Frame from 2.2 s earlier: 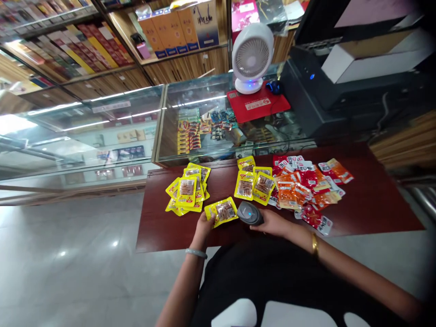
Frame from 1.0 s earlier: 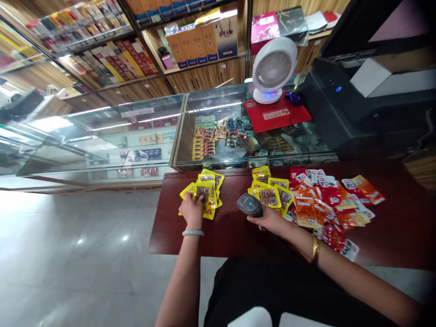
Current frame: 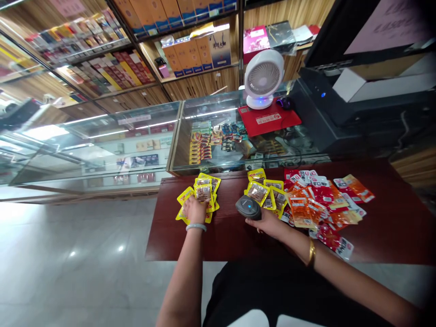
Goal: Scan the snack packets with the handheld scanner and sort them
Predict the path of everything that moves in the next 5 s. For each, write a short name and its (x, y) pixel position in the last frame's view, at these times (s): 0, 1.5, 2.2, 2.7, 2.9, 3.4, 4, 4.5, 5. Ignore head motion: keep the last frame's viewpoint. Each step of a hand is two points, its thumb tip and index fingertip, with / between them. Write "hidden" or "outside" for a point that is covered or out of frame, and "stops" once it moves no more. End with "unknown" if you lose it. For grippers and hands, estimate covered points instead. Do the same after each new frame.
gray handheld barcode scanner: (249, 208) (254, 202) (252, 203) (250, 207) (251, 206) (249, 211) (256, 205) (260, 205) (256, 205)
yellow snack packet: hidden (204, 183) (257, 188) (247, 174) stops
yellow snack packet: hidden hidden (194, 203) (191, 202) (192, 202) (208, 194) (249, 183) (265, 178) (265, 178)
yellow snack packet: hidden hidden (208, 205) (208, 205) (208, 205) (208, 205) (208, 205) (234, 201) (234, 195)
left hand: (207, 200)/(194, 197) (209, 192)/(205, 191) (238, 194)/(235, 189) (189, 201)/(183, 204) (184, 201)/(184, 203) (198, 192)/(198, 196) (238, 178)/(237, 182) (231, 204)/(227, 200) (231, 196)/(229, 195)
right hand: (244, 221)/(246, 215) (248, 214)/(251, 211) (247, 216)/(250, 213) (246, 219)/(250, 217) (248, 219)/(252, 216) (246, 224)/(245, 216) (253, 217)/(252, 208) (255, 216)/(257, 212) (251, 217)/(252, 210)

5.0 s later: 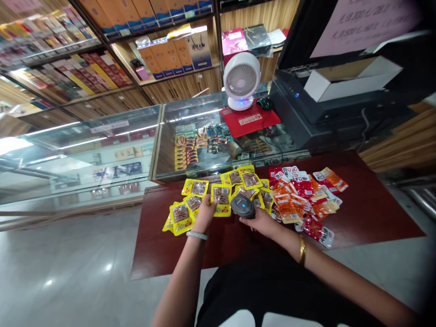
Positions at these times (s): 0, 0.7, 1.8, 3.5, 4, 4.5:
gray handheld barcode scanner: (243, 207) (245, 199) (244, 203) (237, 213) (239, 211) (237, 219)
yellow snack packet: (221, 199) (253, 186) (253, 186) hidden hidden hidden
yellow snack packet: (196, 188) (194, 186) (228, 183) hidden hidden hidden
yellow snack packet: (181, 215) (181, 215) (181, 215) (182, 216) (219, 209) (247, 191)
left hand: (218, 200)/(217, 199) (210, 185)/(204, 183) (221, 187)/(220, 187) (185, 215)/(172, 216) (216, 209)/(213, 211) (226, 190)/(227, 187)
right hand: (239, 220)/(240, 213) (240, 210)/(242, 208) (240, 216)/(242, 212) (234, 226)/(236, 221) (235, 225)/(235, 217) (235, 234)/(234, 224)

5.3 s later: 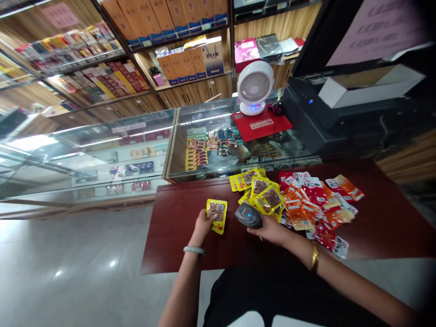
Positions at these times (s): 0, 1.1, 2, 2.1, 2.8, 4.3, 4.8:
gray handheld barcode scanner: (249, 216) (279, 216) (269, 217) (272, 217) (276, 214) hidden (265, 223)
yellow snack packet: (217, 214) hidden (200, 207) (200, 207) (200, 207) hidden hidden
yellow snack packet: hidden hidden (255, 201) (255, 201) (252, 200) (201, 202) (201, 202)
yellow snack packet: hidden hidden hidden hidden (263, 186) (242, 206) (219, 207)
right hand: (247, 231)/(245, 222) (273, 226)/(272, 220) (266, 229)/(264, 216) (268, 229)/(267, 217) (270, 224)/(269, 221) unknown

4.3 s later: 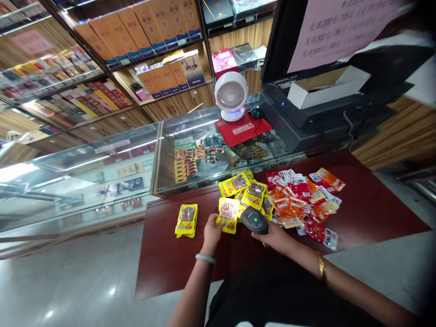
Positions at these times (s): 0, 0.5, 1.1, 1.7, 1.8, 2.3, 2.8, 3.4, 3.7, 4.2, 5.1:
gray handheld barcode scanner: hidden (254, 227) (255, 224) (256, 227) (257, 225) (267, 215) (253, 226) (259, 226) (257, 223) (248, 231) (262, 227)
yellow snack packet: (228, 214) (204, 219) stops
yellow snack packet: hidden (240, 206) (227, 221) (196, 214) (195, 216) (195, 216) (195, 216) hidden hidden hidden hidden
yellow snack packet: (255, 193) (255, 193) (255, 193) (255, 193) (255, 193) (251, 195) (214, 214) (192, 217) stops
yellow snack packet: hidden hidden (241, 205) (241, 205) (241, 205) (241, 205) (241, 205) (240, 204) (228, 216) (199, 253) (181, 253)
left hand: (222, 220)/(219, 218) (225, 207)/(221, 205) (222, 223)/(218, 225) (204, 216)/(196, 214) (229, 206)/(224, 205) (241, 202)/(239, 200) (202, 222)/(198, 224) (237, 212)/(232, 206) (228, 220)/(227, 219) (198, 256)/(197, 254) (242, 216)/(237, 212)

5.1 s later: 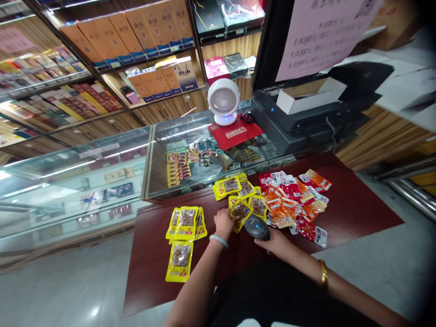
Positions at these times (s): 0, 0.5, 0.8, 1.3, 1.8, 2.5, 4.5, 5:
gray handheld barcode scanner: (257, 228) (246, 237) (244, 237) (251, 215) (253, 216) (240, 236) (239, 236) (255, 227)
yellow snack packet: (221, 189) (221, 189) (221, 189) (222, 187) (231, 202) (224, 211) (185, 253) (187, 252)
yellow snack packet: (240, 213) (212, 247) (184, 261) (184, 259) (184, 259) (184, 259) hidden hidden
yellow snack packet: hidden (237, 213) (237, 213) (237, 213) (237, 213) (212, 238) (204, 254) (204, 254)
left hand: (237, 218)/(232, 214) (209, 250)/(206, 249) (181, 267)/(173, 265) (229, 196)/(224, 188) (229, 204)/(222, 197) (209, 238)/(209, 238) (181, 253)/(167, 256) (242, 215)/(230, 211)
right hand: (255, 241)/(253, 229) (247, 252)/(242, 236) (246, 254)/(241, 239) (249, 228)/(247, 218) (252, 228)/(252, 223) (241, 253)/(240, 242) (240, 253)/(237, 240) (253, 240)/(251, 229)

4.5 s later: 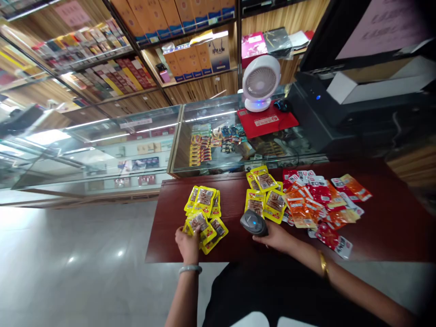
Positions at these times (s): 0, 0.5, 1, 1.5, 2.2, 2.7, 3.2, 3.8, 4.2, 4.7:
gray handheld barcode scanner: (254, 223) (273, 219) (265, 224) (260, 224) (278, 220) (285, 215) (258, 222) (269, 213) (284, 210) (279, 207)
yellow snack packet: (255, 203) (256, 199) (245, 203) (224, 201) (196, 198) stops
yellow snack packet: (275, 204) (275, 204) (275, 204) (275, 204) (275, 204) (259, 207) (206, 218) (199, 219) stops
yellow snack packet: (264, 179) (264, 179) (264, 179) (264, 179) (264, 179) (264, 179) (264, 179) (264, 179) (263, 179) (259, 187)
left hand: (197, 226)/(184, 224) (259, 206)/(247, 200) (242, 202)/(237, 203) unknown
right hand: (254, 239)/(251, 227) (269, 231)/(268, 220) (263, 238)/(260, 223) (259, 239)/(255, 225) (275, 233)/(273, 219) (281, 225)/(280, 218) (259, 238)/(254, 225) (266, 226)/(264, 215) (279, 220)/(277, 212) (276, 218)/(276, 216)

